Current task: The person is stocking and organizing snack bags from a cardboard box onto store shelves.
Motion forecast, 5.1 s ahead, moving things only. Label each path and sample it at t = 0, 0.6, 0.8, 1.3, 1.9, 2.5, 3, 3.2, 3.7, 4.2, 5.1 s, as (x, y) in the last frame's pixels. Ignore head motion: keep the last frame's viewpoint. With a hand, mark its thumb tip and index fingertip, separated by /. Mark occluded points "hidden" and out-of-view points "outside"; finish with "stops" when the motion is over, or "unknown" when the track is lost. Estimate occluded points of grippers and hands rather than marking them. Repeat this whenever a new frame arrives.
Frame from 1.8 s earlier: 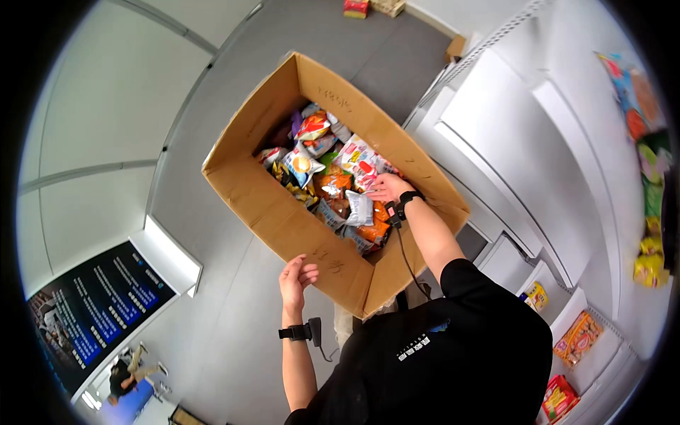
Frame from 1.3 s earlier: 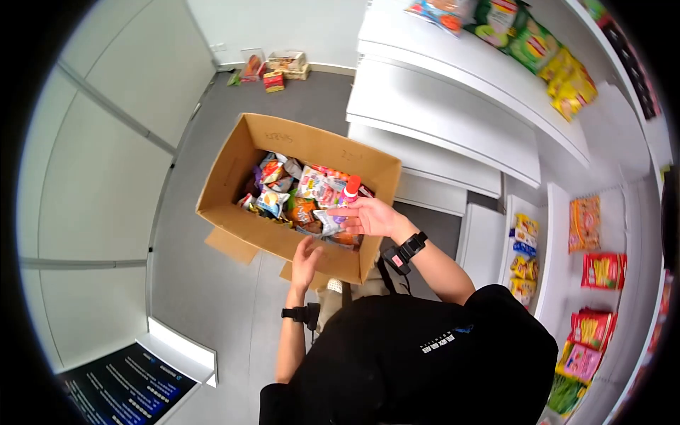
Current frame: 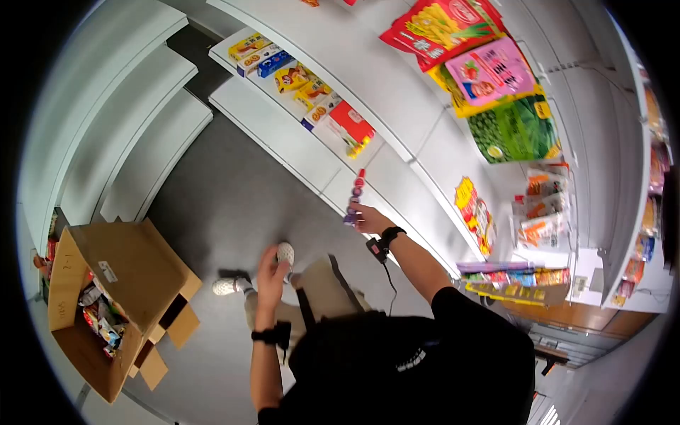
purple gourd-shaped candy bottle: (355, 198) (372, 149) stops
orange gourd-shaped candy bottle: (91, 270) (91, 270) (91, 270) (91, 270) (91, 270) (91, 270) (94, 270) (96, 270) (99, 271) (67, 312) (98, 358)
left hand: (285, 265)/(278, 251) (253, 303)/(247, 297) (256, 302)/(251, 296) (231, 315)/(227, 307) (136, 358)/(134, 349) (113, 366)/(114, 357) (114, 367)/(117, 358) (114, 366)/(119, 357) (115, 366)/(119, 357) (113, 362)/(118, 354) (142, 334)/(149, 328)
right hand: (351, 203)/(351, 209) (366, 150)/(367, 158) (366, 152)/(365, 155) (351, 190)/(346, 189) (161, 215)/(157, 222) (50, 273)/(59, 278) (93, 260)/(103, 260) (103, 255)/(110, 257) (101, 265)/(106, 269) (72, 305)/(78, 309) (152, 348)/(148, 345)

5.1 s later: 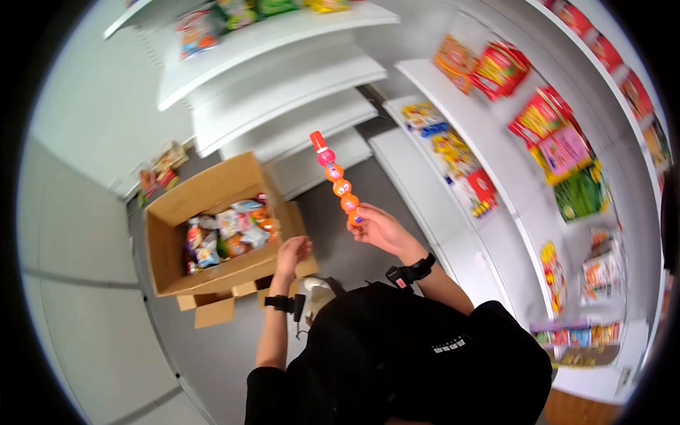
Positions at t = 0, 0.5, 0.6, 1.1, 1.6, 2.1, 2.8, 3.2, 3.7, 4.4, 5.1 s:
orange gourd-shaped candy bottle: (338, 181) (487, 250) (489, 252) (490, 242) (489, 218) (488, 211) (491, 218) (491, 218) hidden hidden hidden
left hand: (300, 238)/(306, 239) (376, 273)/(380, 273) (376, 275)/(379, 275) (356, 267)/(359, 268) (378, 266)/(379, 267) (398, 277)/(399, 279) (326, 282)/(329, 278) (300, 299)/(304, 295) (265, 268)/(270, 265) (253, 230)/(258, 231) (219, 241)/(226, 242)
right hand: (362, 212)/(353, 214) (484, 264)/(476, 268) (486, 263)/(479, 267) (485, 247)/(480, 253) (486, 222)/(483, 229) (481, 218)/(480, 226) (445, 214)/(441, 221) (390, 186)/(385, 194) (355, 146)/(352, 154) (359, 123)/(355, 130) (336, 107)/(333, 118)

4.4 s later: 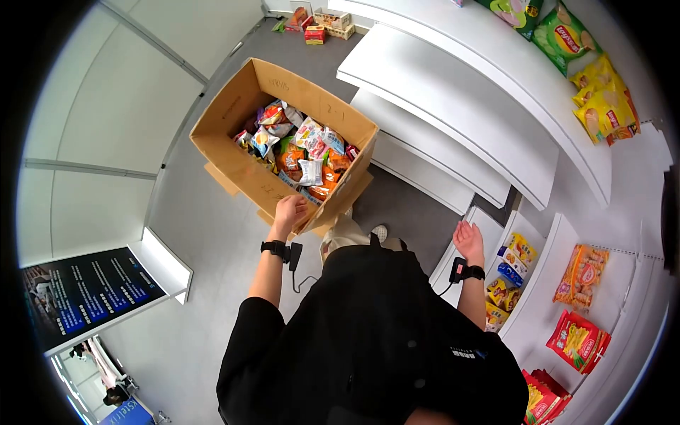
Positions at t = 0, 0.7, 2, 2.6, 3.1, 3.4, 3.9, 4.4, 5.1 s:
black and yellow Lay's chip bag: (260, 158) (260, 158) (251, 149) (279, 121) (437, 202) (495, 236) (531, 225) (566, 74) outside
left hand: (300, 195)/(303, 199) (280, 149)/(284, 155) (274, 154)/(273, 159) (288, 133)/(289, 141) (395, 227)/(389, 232) (446, 260)/(449, 240) (489, 258)/(492, 237) (522, 122)/(513, 84) (512, 19)/outside
right hand: (474, 222)/(465, 221) (477, 198)/(465, 198) (475, 202)/(463, 202) (470, 182)/(454, 181) (479, 228)/(451, 207) (504, 262)/(506, 235) (534, 276)/(548, 239) (588, 120)/(589, 94) (526, 15)/(530, 6)

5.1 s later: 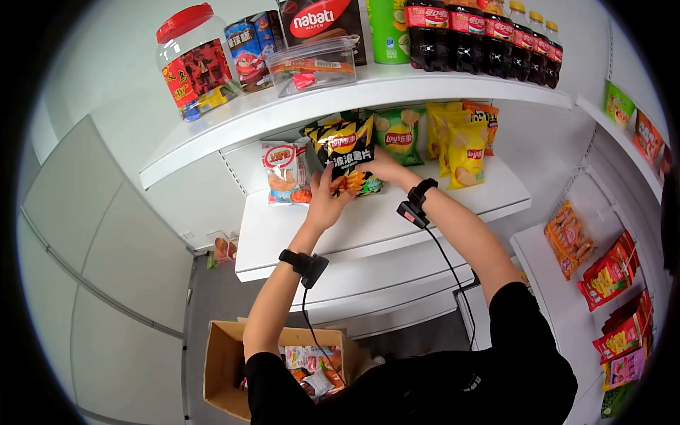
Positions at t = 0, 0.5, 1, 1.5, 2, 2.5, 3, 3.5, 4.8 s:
yellow and white Hello Kitty snack bag: hidden hidden hidden hidden hidden hidden (260, 390) (263, 384) (274, 377)
left hand: (351, 193)/(330, 165) (352, 175)/(327, 147) (340, 193)/(320, 172) (331, 280)/(328, 266) (341, 416)/(343, 411) outside (269, 393)/(275, 395) (278, 382)/(280, 385) (260, 378)/(263, 377)
right hand: (357, 169)/(355, 152) (356, 169)/(353, 153) (362, 174)/(362, 163) (421, 215)/(412, 207) (437, 316)/(425, 320) (397, 353)/(390, 356) (353, 359)/(349, 363) (338, 358)/(339, 361) (350, 375)/(343, 379)

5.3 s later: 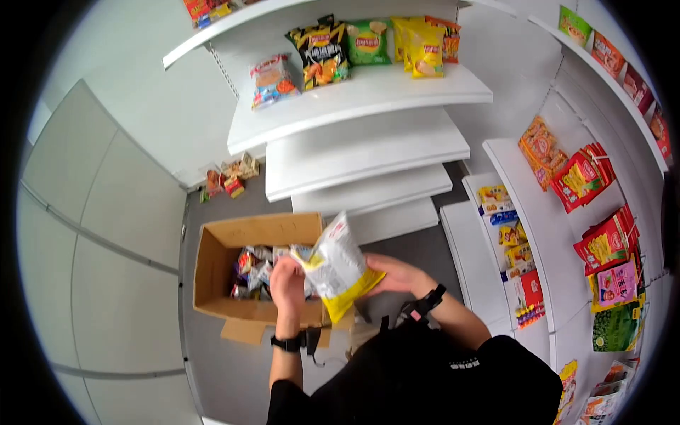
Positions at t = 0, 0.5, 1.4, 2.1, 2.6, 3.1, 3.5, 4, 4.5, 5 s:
yellow and white Hello Kitty snack bag: (338, 268) (417, 219) (353, 149) (278, 84) (274, 86) (275, 78) stops
white, red and blue snack bag: (273, 81) (273, 81) (273, 81) (267, 72) (265, 62) (270, 49) stops
left hand: (289, 265)/(296, 266) (402, 259)/(372, 223) (337, 161)/(337, 153) (252, 90)/(253, 92) (258, 77)/(264, 73) (258, 80)/(261, 73) (260, 86)/(256, 82) (266, 95)/(252, 91) (253, 186)/(253, 180) (293, 313)/(293, 306)
right hand: (369, 261)/(353, 260) (428, 250)/(431, 218) (378, 160)/(371, 143) (288, 86)/(294, 80) (285, 93)/(294, 80) (281, 83)/(291, 70) (281, 80)/(292, 69) (293, 89)/(304, 76) (363, 139)/(357, 138) (392, 215)/(383, 220)

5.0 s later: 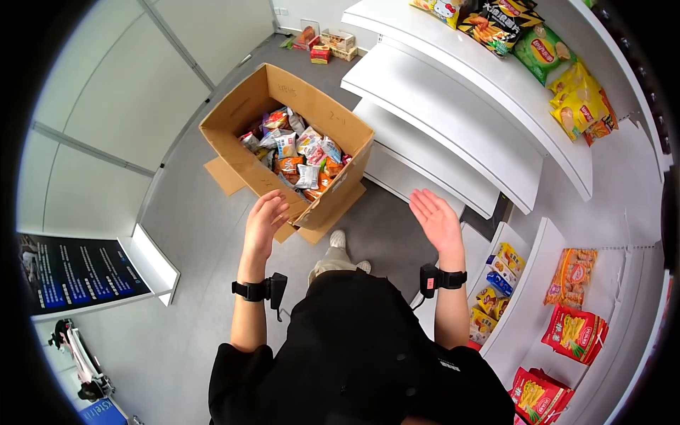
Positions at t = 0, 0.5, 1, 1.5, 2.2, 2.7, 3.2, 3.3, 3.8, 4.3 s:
pink and white Hello Kitty snack bag: (310, 143) (310, 143) (310, 143) (310, 143) (310, 146) (307, 140) (271, 114) (272, 124) (282, 132) (304, 106)
left hand: (276, 200)/(281, 192) (227, 225)/(235, 219) (209, 189)/(220, 187) (231, 170)/(241, 171) (257, 168)/(260, 174) (257, 169)/(262, 174) (252, 146)/(265, 148) (255, 144)/(269, 143) (277, 152)/(279, 145) (290, 133)/(286, 109)
right hand: (437, 196)/(424, 191) (365, 191)/(354, 190) (304, 148)/(302, 156) (307, 137)/(306, 142) (318, 153)/(316, 155) (299, 141)/(297, 142) (276, 129)/(273, 132) (275, 145)/(273, 150) (326, 148)/(336, 140) (322, 118)/(329, 104)

